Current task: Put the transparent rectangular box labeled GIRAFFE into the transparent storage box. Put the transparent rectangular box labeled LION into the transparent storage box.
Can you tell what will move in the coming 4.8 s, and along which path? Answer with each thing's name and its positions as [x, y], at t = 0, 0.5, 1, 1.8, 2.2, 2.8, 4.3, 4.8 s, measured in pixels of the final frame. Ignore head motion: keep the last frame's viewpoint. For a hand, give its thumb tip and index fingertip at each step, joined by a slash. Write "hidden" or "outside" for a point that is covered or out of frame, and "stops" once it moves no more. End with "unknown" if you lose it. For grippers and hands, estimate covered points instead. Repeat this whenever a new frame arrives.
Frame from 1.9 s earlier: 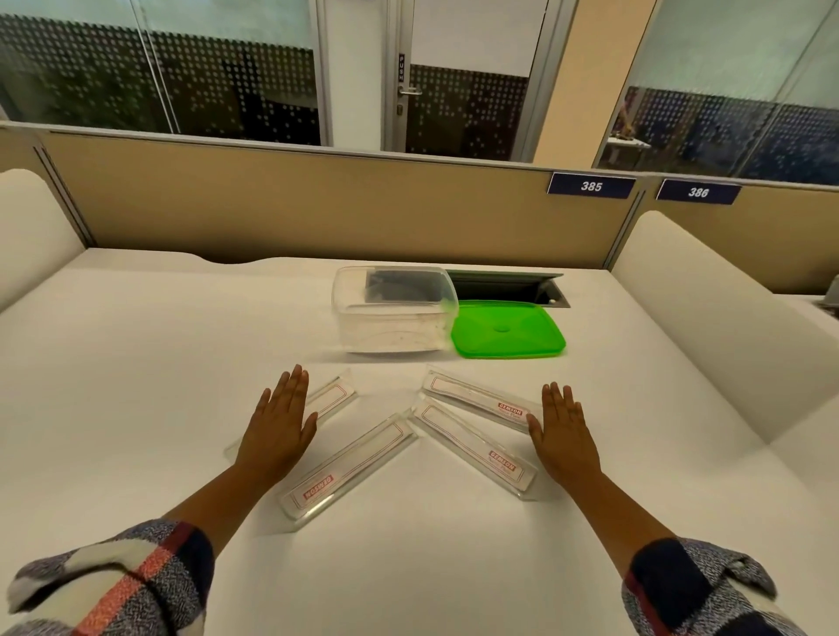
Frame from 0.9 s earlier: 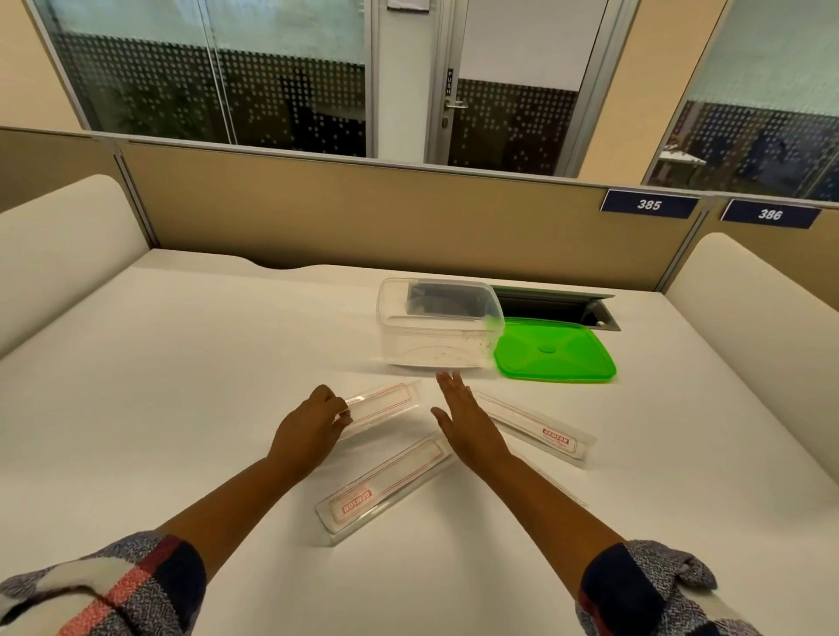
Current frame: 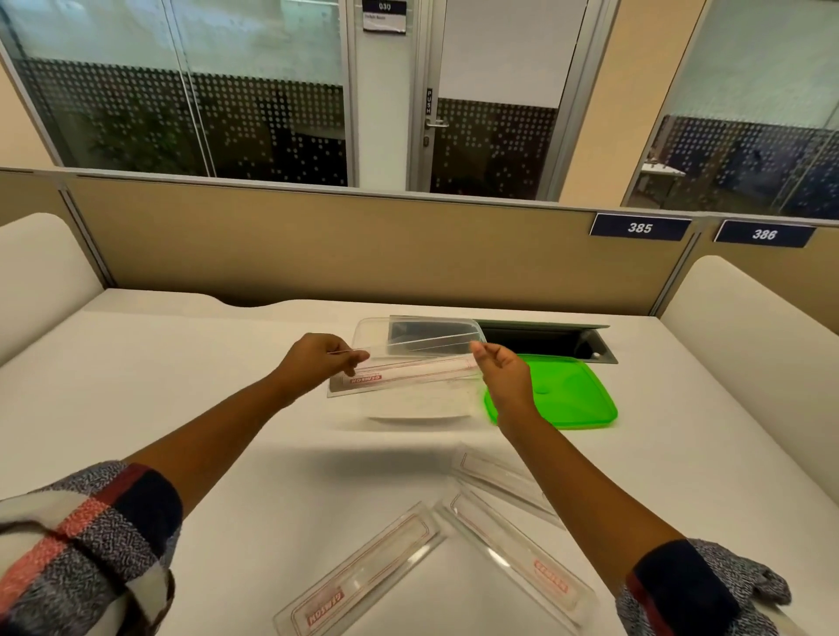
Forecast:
transparent box labeled GIRAFFE: [406, 370] [422, 319] [425, 324] [425, 338] [423, 347] stops
transparent box labeled LION: [361, 577] [361, 577] [361, 577] [361, 577] [361, 577] [361, 577] [367, 550] [381, 468]
left hand: [368, 350]/[354, 367] [374, 307]/[376, 315] [379, 309]/[363, 308] [382, 324]/[376, 327] [387, 336]/[381, 340] [389, 328]/[379, 330] [351, 517]/[351, 527] [348, 452]/[355, 463]
right hand: [472, 342]/[470, 343] [477, 314]/[472, 324] [471, 320]/[483, 316] [475, 328]/[473, 325] [463, 340]/[463, 331] [473, 339]/[468, 335] [433, 479]/[433, 472] [436, 430]/[438, 421]

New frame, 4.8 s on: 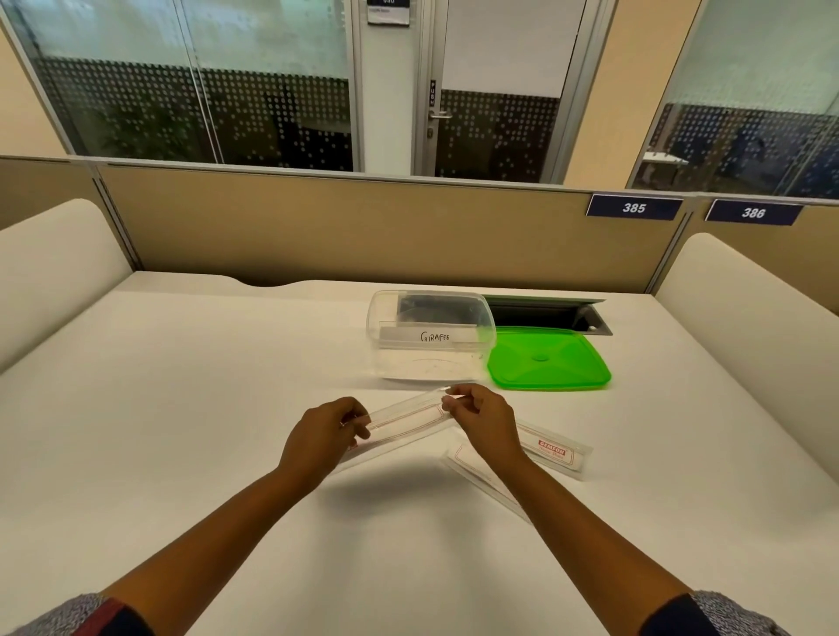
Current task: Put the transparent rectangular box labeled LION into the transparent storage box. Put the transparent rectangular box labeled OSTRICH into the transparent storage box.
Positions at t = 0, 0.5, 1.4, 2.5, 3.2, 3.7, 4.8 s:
transparent box labeled LION: [393, 428] [411, 396] [431, 311] [433, 342] [438, 334] [428, 333] [428, 333]
left hand: [362, 419]/[369, 428] [380, 365]/[380, 372] [376, 294]/[369, 295] [399, 325]/[386, 321] [414, 318]/[414, 309] [438, 440]/[437, 424] [433, 478]/[436, 456]
right hand: [443, 399]/[444, 392] [478, 360]/[478, 353] [484, 294]/[492, 281] [486, 316]/[478, 316] [468, 329]/[471, 324] [510, 436]/[515, 441] [550, 526]/[556, 525]

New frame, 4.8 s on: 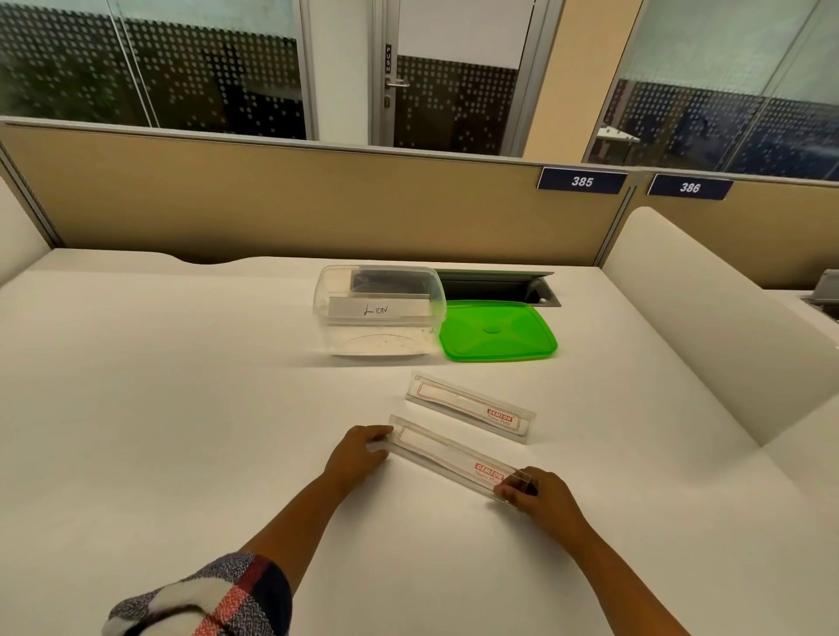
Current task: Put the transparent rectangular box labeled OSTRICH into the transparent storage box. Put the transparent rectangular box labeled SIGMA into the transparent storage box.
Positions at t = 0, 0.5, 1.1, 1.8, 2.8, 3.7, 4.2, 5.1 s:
transparent box labeled OSTRICH: [452, 458] [443, 446] [412, 402] [385, 288] [380, 314] [381, 334] stops
left hand: [384, 451]/[388, 430] [373, 441]/[375, 447] [348, 405]/[343, 402] [316, 287]/[312, 282] [322, 298]/[315, 304] [341, 297]/[341, 289] [406, 393]/[405, 359] [410, 417]/[402, 381]
right hand: [496, 489]/[501, 487] [499, 457]/[499, 454] [466, 413]/[470, 392] [446, 289]/[457, 278] [436, 298]/[428, 299] [439, 283]/[440, 290] [503, 372]/[509, 372] [522, 438]/[527, 444]

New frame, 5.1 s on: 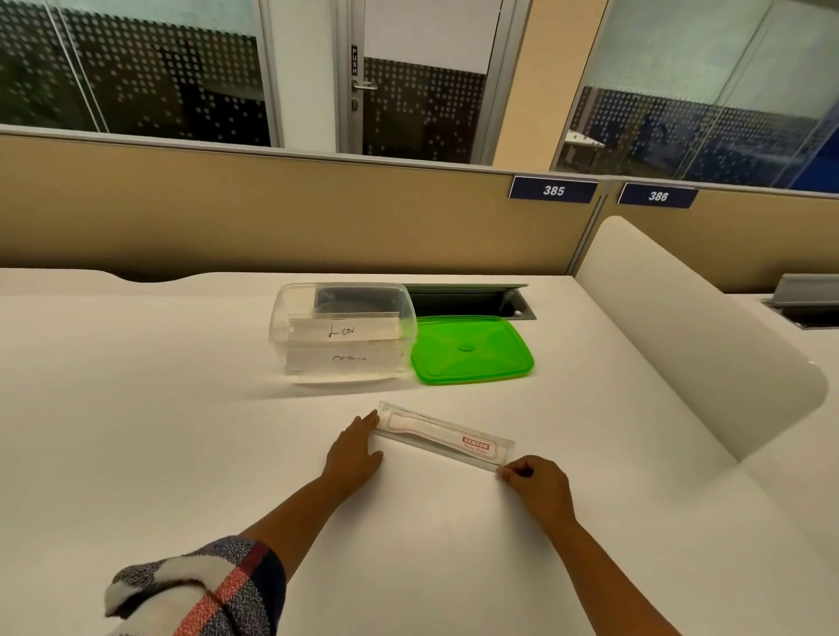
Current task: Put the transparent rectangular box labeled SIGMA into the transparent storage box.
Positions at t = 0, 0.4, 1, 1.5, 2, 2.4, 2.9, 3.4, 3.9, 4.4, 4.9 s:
transparent box labeled SIGMA: [443, 435] [431, 422] [390, 373] [342, 335] [325, 306] [333, 314] [341, 303] [341, 326] [341, 331] [346, 340] [346, 355]
left hand: [379, 451]/[371, 409] [370, 427]/[360, 389] [311, 370]/[302, 353] [260, 341]/[250, 329] [244, 307]/[236, 300] [255, 319]/[257, 319] [268, 305]/[267, 303] [270, 321]/[269, 323] [265, 325]/[255, 327] [279, 324]/[273, 335] [301, 323]/[291, 332]
right hand: [501, 469]/[506, 474] [495, 446]/[495, 448] [463, 379]/[466, 379] [421, 336]/[426, 335] [403, 297]/[404, 301] [404, 299]/[407, 306] [405, 296]/[410, 297] [404, 311]/[410, 307] [393, 310]/[405, 310] [400, 319]/[410, 325] [388, 320]/[408, 339]

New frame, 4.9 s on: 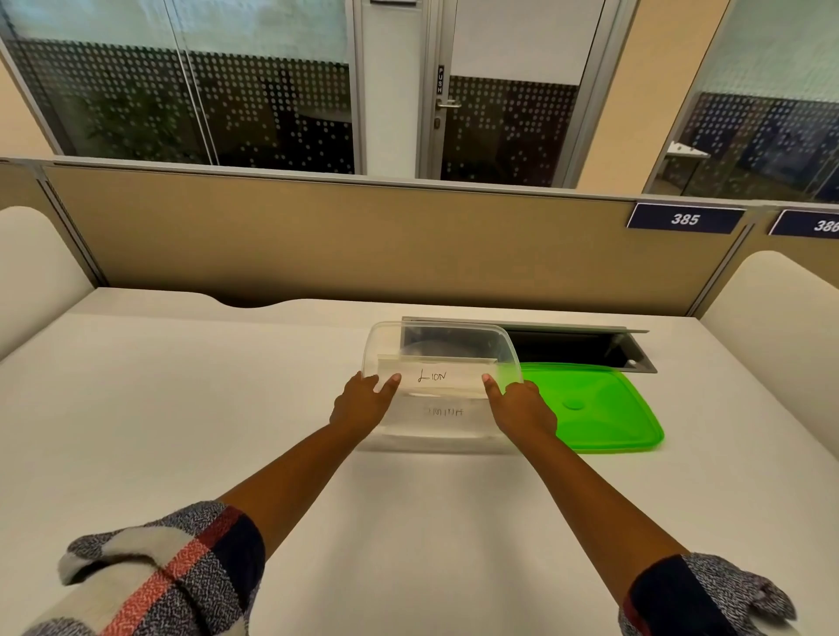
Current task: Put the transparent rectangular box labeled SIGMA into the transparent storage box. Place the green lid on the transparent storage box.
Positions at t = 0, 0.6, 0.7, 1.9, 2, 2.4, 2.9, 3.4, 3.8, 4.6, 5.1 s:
green plastic lid: [582, 407] [582, 407] [582, 407] [582, 407] [582, 408] [591, 417] [615, 487] [564, 514] [479, 471] [453, 395] [455, 364]
left hand: [396, 373]/[382, 377] [382, 455]/[350, 418] [398, 486]/[375, 440] [400, 533]/[391, 481] [399, 531]/[391, 485] [399, 531]/[394, 492] [435, 531]/[440, 487] [482, 514]/[483, 478] [416, 454]/[407, 445] [379, 342]/[376, 336] [385, 312]/[381, 315]
right hand: [491, 374]/[510, 394] [500, 439]/[533, 403] [495, 465]/[528, 424] [556, 459]/[552, 435] [551, 453]/[543, 432] [585, 492]/[566, 473] [564, 554]/[550, 528] [490, 519]/[473, 495] [528, 478]/[525, 464] [525, 349]/[524, 333] [508, 321]/[514, 333]

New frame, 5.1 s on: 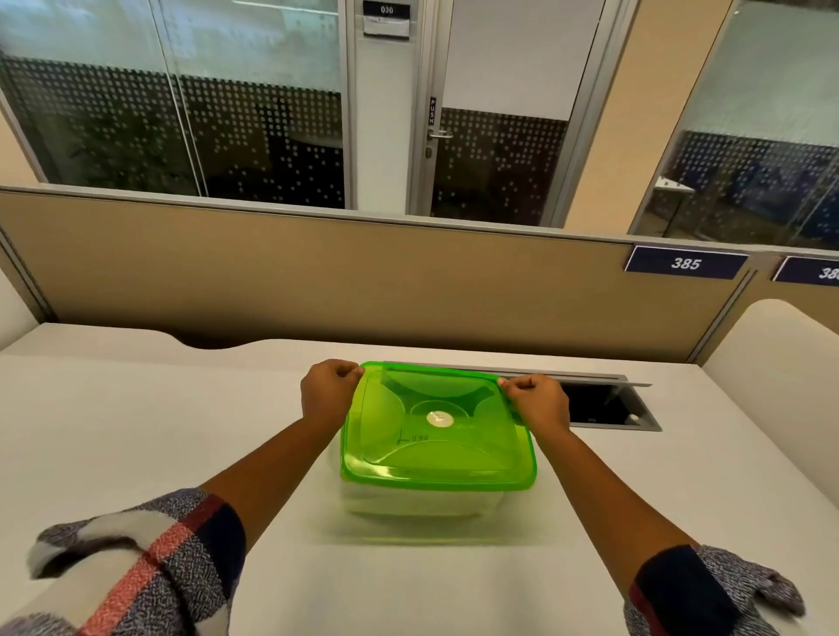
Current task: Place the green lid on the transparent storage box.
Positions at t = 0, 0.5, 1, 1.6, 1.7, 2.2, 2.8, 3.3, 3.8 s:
green plastic lid: [439, 424] [429, 422] [426, 422] [423, 422] stops
left hand: [360, 366]/[356, 368] [349, 368]/[347, 371] [345, 369]/[345, 372] [336, 379]/[338, 377] [341, 377]/[337, 379] [349, 370]/[336, 381] [348, 371]/[331, 383] [335, 397]/[317, 413] [334, 402]/[320, 427]
right hand: [499, 376]/[506, 388] [491, 377]/[496, 391] [491, 375]/[496, 386] [495, 374]/[496, 380] [497, 373]/[498, 377] [491, 372]/[503, 391] [504, 407]/[508, 443] stops

